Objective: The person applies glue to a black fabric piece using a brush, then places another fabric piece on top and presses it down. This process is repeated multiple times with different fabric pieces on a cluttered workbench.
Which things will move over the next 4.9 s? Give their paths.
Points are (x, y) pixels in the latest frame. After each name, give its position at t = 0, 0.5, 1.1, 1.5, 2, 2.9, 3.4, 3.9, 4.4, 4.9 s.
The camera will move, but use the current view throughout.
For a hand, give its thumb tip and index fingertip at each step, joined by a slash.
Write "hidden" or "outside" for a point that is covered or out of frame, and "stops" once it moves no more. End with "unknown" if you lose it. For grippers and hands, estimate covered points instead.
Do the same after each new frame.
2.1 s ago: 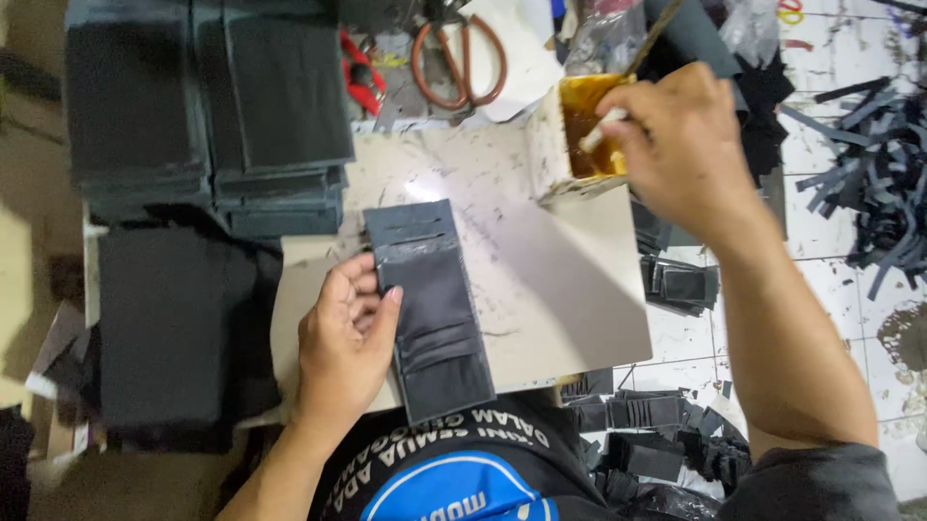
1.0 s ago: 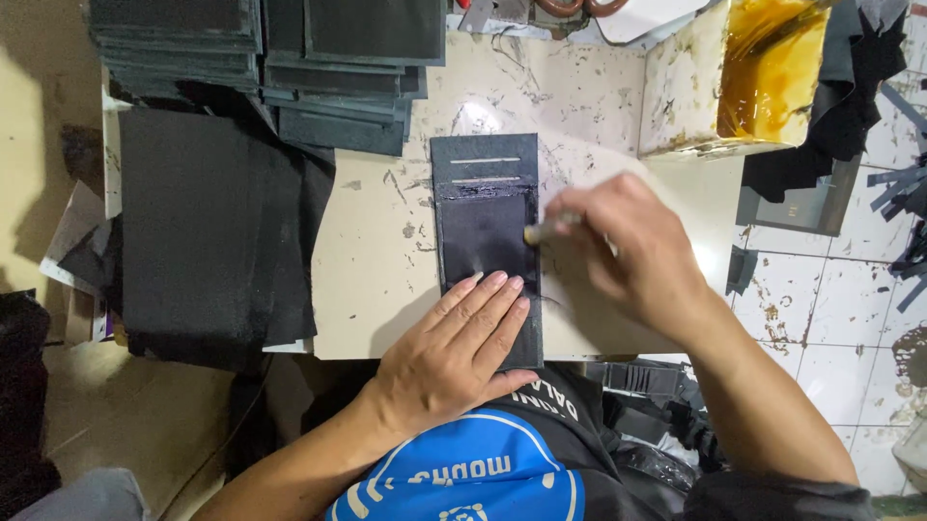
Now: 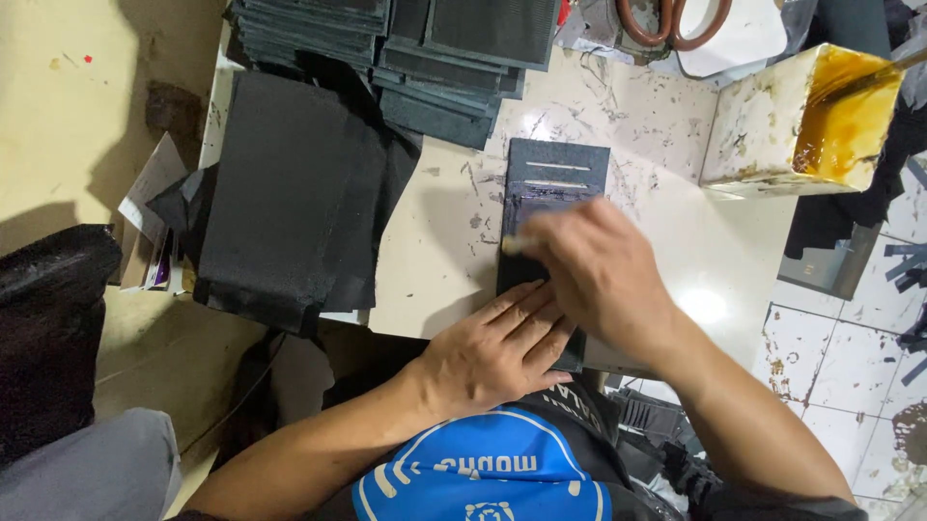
small white glue brush: (527, 242) (718, 104) (687, 91) stops
black fabric lining piece: (272, 188) (272, 188) (280, 203) (537, 313) (571, 311) (561, 247) (560, 250) (560, 267) (557, 281) (558, 280)
left hand: (575, 366)/(572, 313) (575, 391)/(587, 323) (318, 216)/(303, 180) (550, 387)/(553, 369) (540, 281)/(529, 303) (524, 221)/(501, 239) (523, 226)/(497, 244) (511, 239)/(524, 199) (497, 209)/(517, 167) (500, 201)/(518, 142)
right hand: (532, 236)/(520, 232) (703, 160)/(711, 116) (700, 165)/(697, 160) (561, 333)/(549, 338) (609, 281)/(616, 287) (595, 211)/(640, 166) (594, 213)/(642, 159) (548, 192)/(609, 112) (583, 190)/(647, 127) (529, 236)/(587, 153)

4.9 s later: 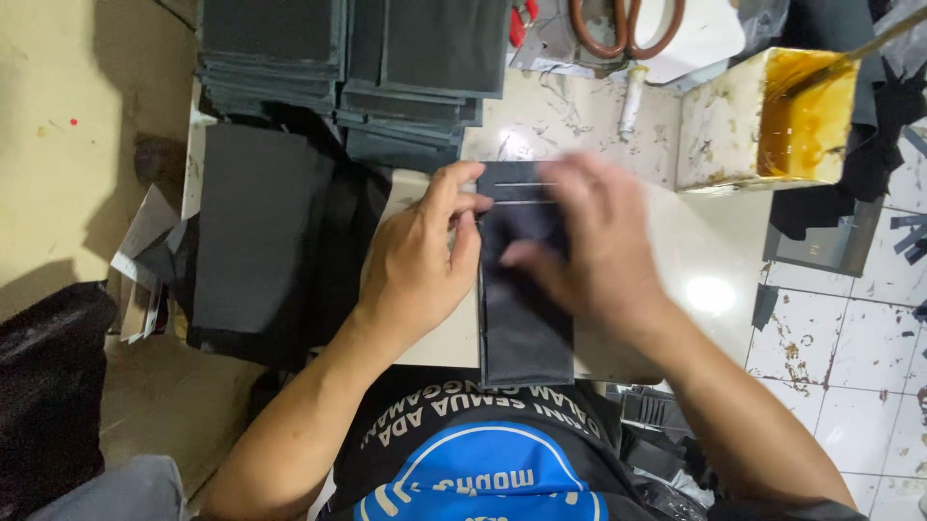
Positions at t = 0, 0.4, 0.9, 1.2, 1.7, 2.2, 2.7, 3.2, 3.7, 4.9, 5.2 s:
dark slotted wallet panel: (524, 274) (523, 275) (523, 270) (519, 276) (529, 280) (488, 258) (491, 267) (493, 283) (536, 288) (543, 271) (542, 271)
small white glue brush: (632, 101) (632, 101) (632, 101) (632, 101) (632, 101) (632, 101) (632, 101) (634, 91) (846, 121) (634, 201) (618, 192)
black fabric lining piece: (526, 294) (524, 296) (522, 290) (521, 291) (531, 300) (465, 269) (474, 276) (480, 299) (541, 309) (544, 290) (543, 290)
left hand: (465, 222)/(472, 166) (561, 312)/(545, 237) (570, 398)/(565, 294) (552, 414)/(544, 327) (498, 294)/(471, 217) (516, 245)/(526, 182) (483, 338)/(425, 250) (518, 282)/(493, 209) (523, 267)/(515, 215) (529, 260)/(516, 150) (527, 263)/(515, 152)
right hand: (500, 251)/(540, 168) (586, 186)/(603, 98) (574, 203)/(568, 109) (423, 138)/(458, 39) (594, 234)/(620, 151) (595, 258)/(654, 173) (621, 224)/(643, 146) (595, 139)/(611, 120) (870, 119)/(865, 102) (654, 197)/(646, 181) (637, 187)/(631, 173)

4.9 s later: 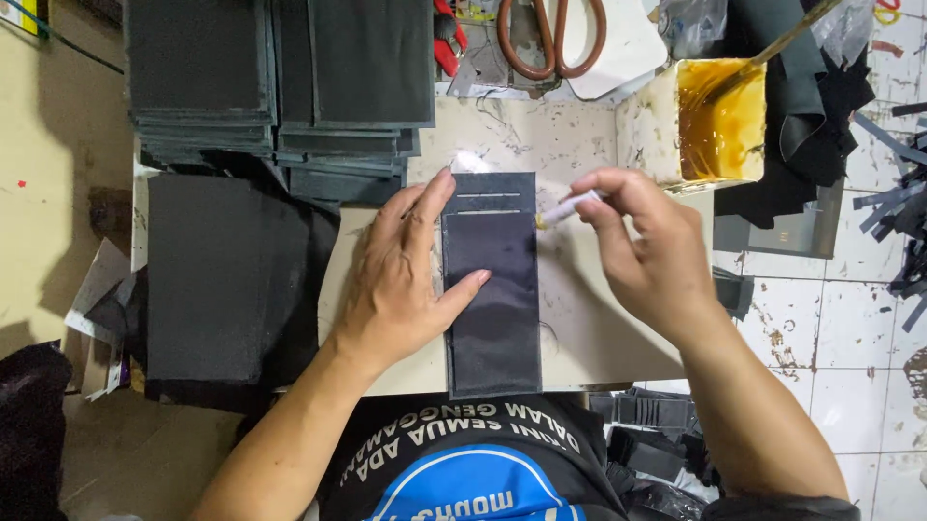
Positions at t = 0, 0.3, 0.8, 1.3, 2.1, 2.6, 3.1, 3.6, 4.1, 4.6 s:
dark slotted wallet panel: (491, 285) (490, 286) (487, 285) (479, 280) (489, 284) (496, 301) (461, 397) (445, 296) (437, 298) (436, 296)
small white glue brush: (566, 208) (553, 201) (548, 211) (573, 263) (460, 297) (751, 134) (721, 138) (630, 275) (526, 234) (523, 240)
black fabric lining piece: (492, 304) (491, 304) (489, 304) (481, 298) (489, 304) (498, 320) (471, 403) (475, 303) (473, 288) (478, 286)
left hand: (479, 275)/(443, 173) (478, 278)/(443, 175) (477, 276)/(440, 173) (423, 210)/(424, 141) (420, 208)/(441, 142) (475, 252)/(452, 193) (393, 433)/(325, 244) (486, 276)/(493, 185) (486, 297)/(467, 238) (487, 297)/(466, 242)
right hand: (584, 203)/(574, 188) (570, 194)/(562, 181) (564, 209)/(555, 192) (603, 261)/(607, 236) (471, 290)/(464, 287) (779, 135)/(773, 119) (755, 119)/(743, 115) (672, 272)/(667, 250) (539, 227)/(528, 215) (537, 239)/(523, 231)

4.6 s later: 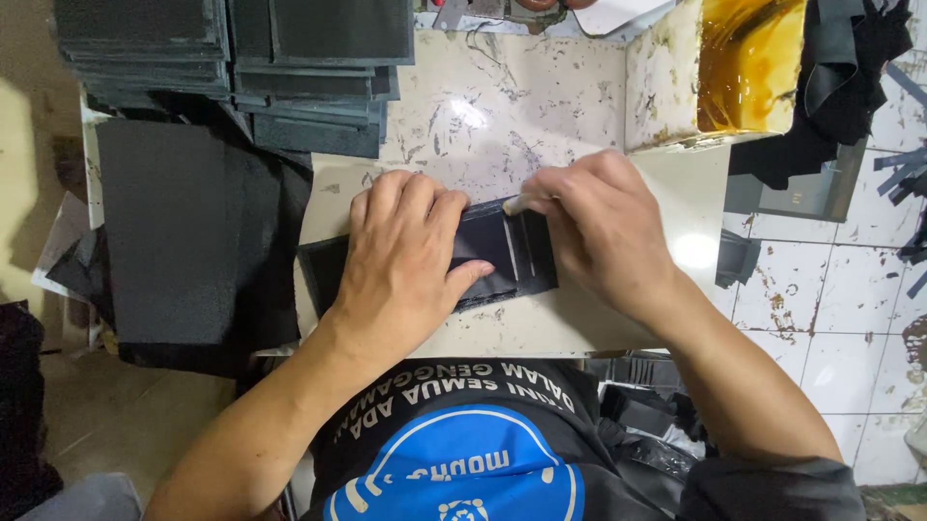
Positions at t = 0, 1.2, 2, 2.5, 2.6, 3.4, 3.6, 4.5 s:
dark slotted wallet panel: (429, 262) (464, 255) (469, 258) (465, 246) (464, 245) (465, 226) (464, 225) (460, 239)
small white glue brush: (527, 201) (594, 97) (556, 62) stops
black fabric lining piece: (475, 252) (459, 284) (470, 280) (469, 237) (466, 227) (466, 201) (465, 201) (461, 210)
left hand: (485, 264)/(463, 203) (442, 246)/(413, 189) (443, 368)/(460, 340) (436, 239)/(426, 235) (428, 215)/(420, 224) (428, 187)/(409, 198) (427, 185)/(410, 198) (415, 192)/(401, 172)
right hand: (542, 201)/(527, 191) (609, 144)/(599, 115) (501, 380)/(493, 310) (510, 234)/(527, 237) (504, 220)/(520, 220) (495, 190)/(508, 170) (498, 184)/(504, 166) (502, 213)/(494, 178)

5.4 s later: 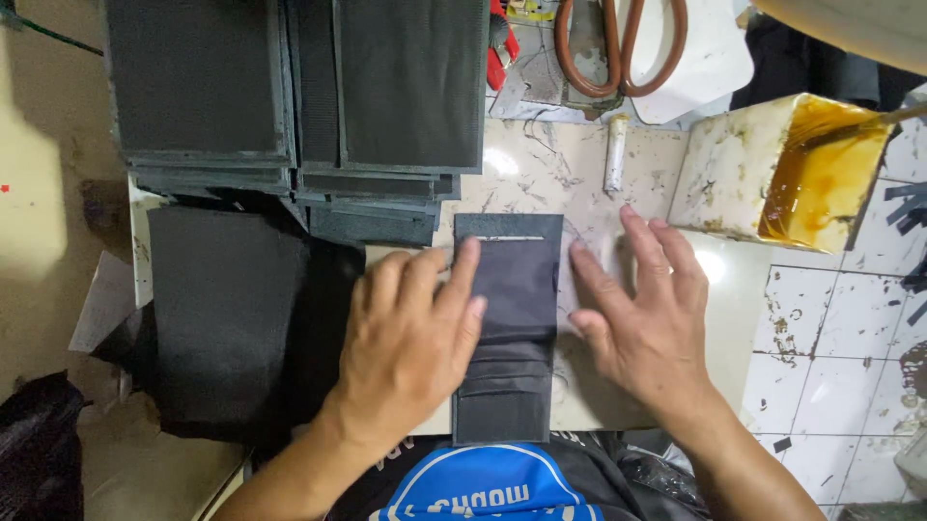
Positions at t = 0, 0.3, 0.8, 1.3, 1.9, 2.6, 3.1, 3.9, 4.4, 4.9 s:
dark slotted wallet panel: (505, 327) (508, 334) (514, 342) (505, 327) (516, 357) (510, 486) (492, 363) (469, 322) stops
small white glue brush: (616, 153) (616, 153) (616, 153) (616, 153) (616, 153) outside (864, 150) (647, 350) (586, 296) (579, 286)
black fabric lining piece: (510, 291) (507, 297) (515, 307) (506, 293) (509, 321) (539, 475) (547, 352) (519, 308) (509, 305) (511, 305)
left hand: (484, 298)/(473, 237) (442, 275)/(465, 209) (458, 295)/(485, 229) (556, 509)/(564, 410) (422, 316)/(418, 239) (500, 456)/(544, 376) (550, 408)/(539, 300) (551, 441)/(533, 347) (551, 430)/(528, 346) (553, 424)/(528, 346)
right hand: (569, 308)/(576, 243) (475, 252)/(518, 161) (505, 299)/(566, 221) (557, 222)/(557, 150) (504, 315)/(537, 224) outside (870, 155)/(856, 140) (656, 351)/(652, 336) (587, 292)/(579, 285) (582, 282)/(577, 268)

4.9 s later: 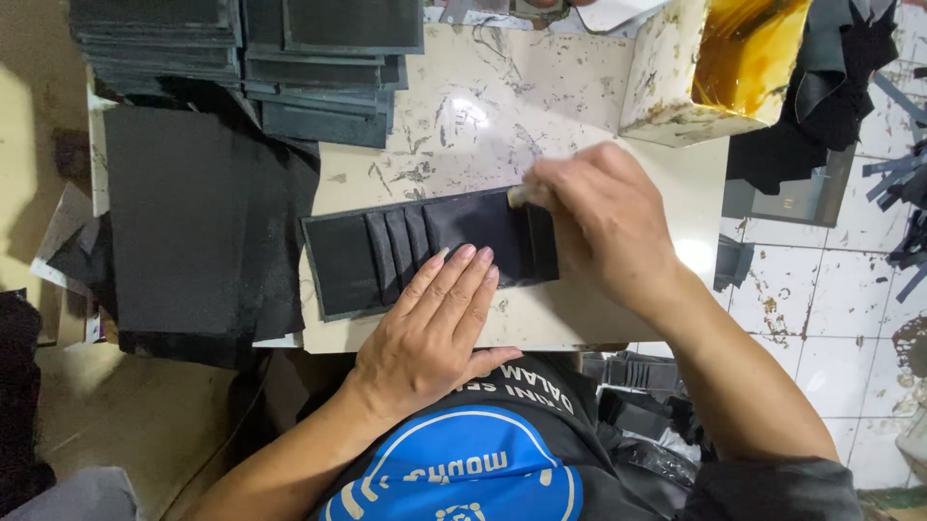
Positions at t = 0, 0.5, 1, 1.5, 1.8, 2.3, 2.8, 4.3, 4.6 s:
dark slotted wallet panel: (432, 252) (427, 247) (426, 248) (432, 245) (440, 242) (487, 273) (484, 259) (490, 248) (484, 245)
small white glue brush: (530, 194) (541, 242) (532, 265) (567, 253) (589, 268) (740, 33) (757, 90) (523, 190) (453, 157)
black fabric lining piece: (474, 232) (472, 229) (471, 229) (491, 233) (498, 229) (493, 240) (483, 218) (487, 219) (472, 217)
left hand: (520, 350)/(490, 267) (516, 347)/(490, 267) (501, 327)/(483, 265) (481, 244)/(477, 172) (480, 243)/(478, 196) (462, 242)/(446, 182) (517, 331)/(504, 248) (524, 357)/(512, 288) (510, 362)/(516, 303)
right hand: (534, 195)/(527, 175) (557, 250)/(536, 237) (545, 291)/(529, 264) (579, 259)/(568, 246) (611, 277)/(595, 272) (763, 30)/(756, 24) (791, 79)/(778, 57) (534, 197)/(525, 171) (469, 162)/(448, 148)

